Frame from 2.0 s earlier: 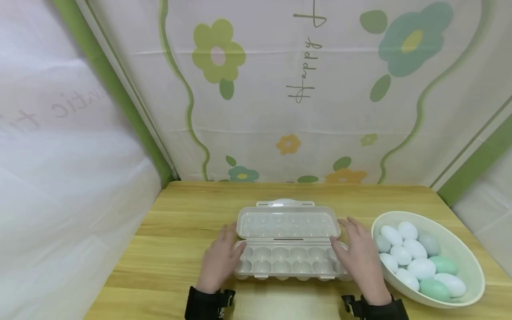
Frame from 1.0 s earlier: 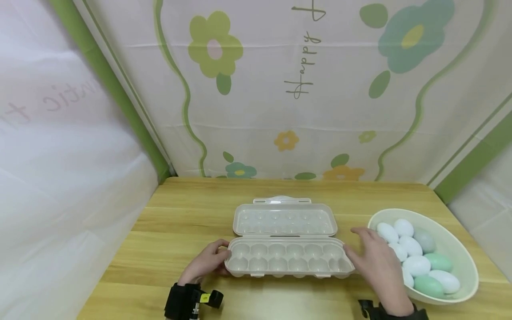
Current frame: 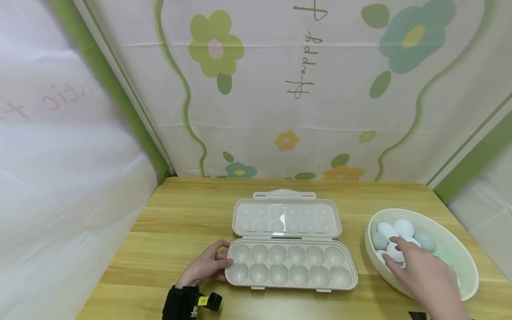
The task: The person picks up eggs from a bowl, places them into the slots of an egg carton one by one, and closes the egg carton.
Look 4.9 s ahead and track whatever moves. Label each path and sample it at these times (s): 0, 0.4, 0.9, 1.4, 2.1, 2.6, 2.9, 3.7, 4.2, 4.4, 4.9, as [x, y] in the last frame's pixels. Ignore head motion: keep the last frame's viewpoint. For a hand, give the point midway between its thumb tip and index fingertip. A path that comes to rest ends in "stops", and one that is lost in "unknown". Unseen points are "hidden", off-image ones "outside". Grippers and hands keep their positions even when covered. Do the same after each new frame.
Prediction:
gray egg: [378, 240] [378, 240] [378, 240] [377, 238] [375, 236] [382, 234] [385, 225] [320, 221] [284, 227] [271, 234] [251, 243]
right hand: [390, 250] [392, 248] [383, 249] [382, 246] [379, 243] [385, 242] [385, 226] [322, 226] [285, 232] [274, 238] [252, 247]

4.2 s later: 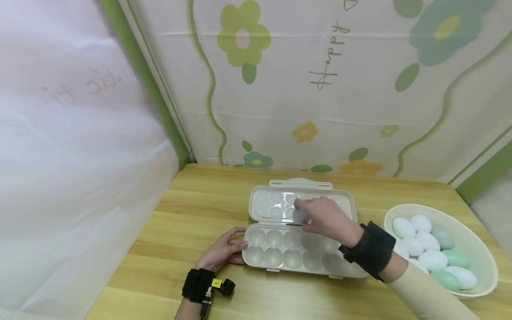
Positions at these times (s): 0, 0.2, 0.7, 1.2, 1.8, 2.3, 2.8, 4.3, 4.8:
gray egg: [301, 215] [288, 221] [268, 228] [255, 236] [255, 236] [256, 236] [257, 241] stops
right hand: [302, 221] [291, 225] [269, 232] [256, 238] [256, 238] [261, 236] [293, 227] [413, 246] [417, 256]

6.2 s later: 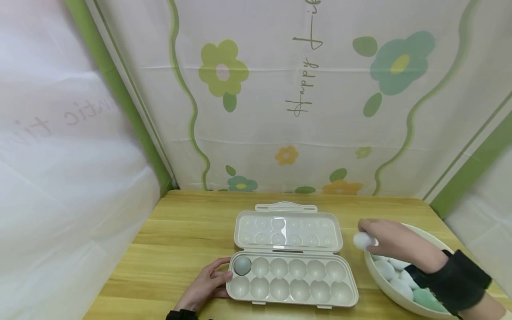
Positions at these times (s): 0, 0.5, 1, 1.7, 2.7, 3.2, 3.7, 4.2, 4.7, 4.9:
white egg: [363, 240] [324, 245] [294, 251] [268, 260] [259, 266] stops
right hand: [367, 247] [327, 249] [297, 254] [271, 264] [260, 270] [268, 264] [305, 253] [333, 247] [353, 244] [360, 248]

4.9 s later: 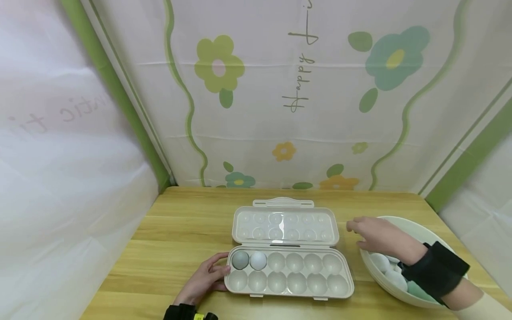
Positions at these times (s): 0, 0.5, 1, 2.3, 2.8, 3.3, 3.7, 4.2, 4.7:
white egg: [374, 242] [374, 242] [374, 242] [372, 240] [373, 238] [374, 235] [373, 231] [365, 227] [341, 229]
right hand: [356, 242] [375, 245] [379, 244] [372, 242] [373, 242] [375, 239] [375, 235] [365, 229] [343, 232]

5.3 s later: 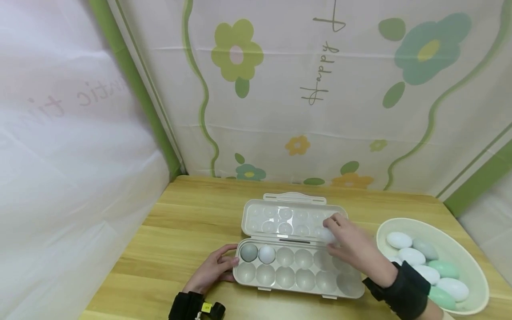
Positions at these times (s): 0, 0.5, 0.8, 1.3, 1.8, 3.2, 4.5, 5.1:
white egg: [329, 235] [301, 240] [292, 244] [282, 252] [283, 254] [285, 255] [290, 256] [290, 256]
right hand: [328, 239] [301, 244] [293, 248] [282, 255] [281, 259] [288, 257] [332, 243] [367, 233]

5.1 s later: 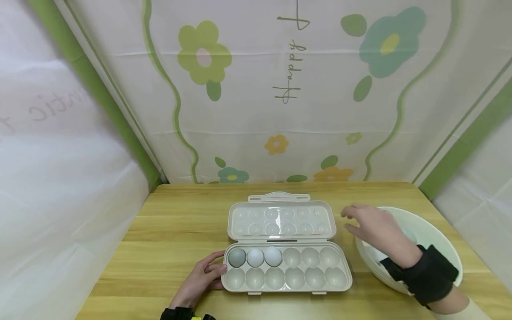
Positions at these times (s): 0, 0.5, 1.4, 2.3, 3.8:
white egg: [378, 228] [378, 228] [378, 228] [378, 225] [351, 220]
right hand: [346, 226] [375, 227] [375, 230] [381, 226] [355, 224]

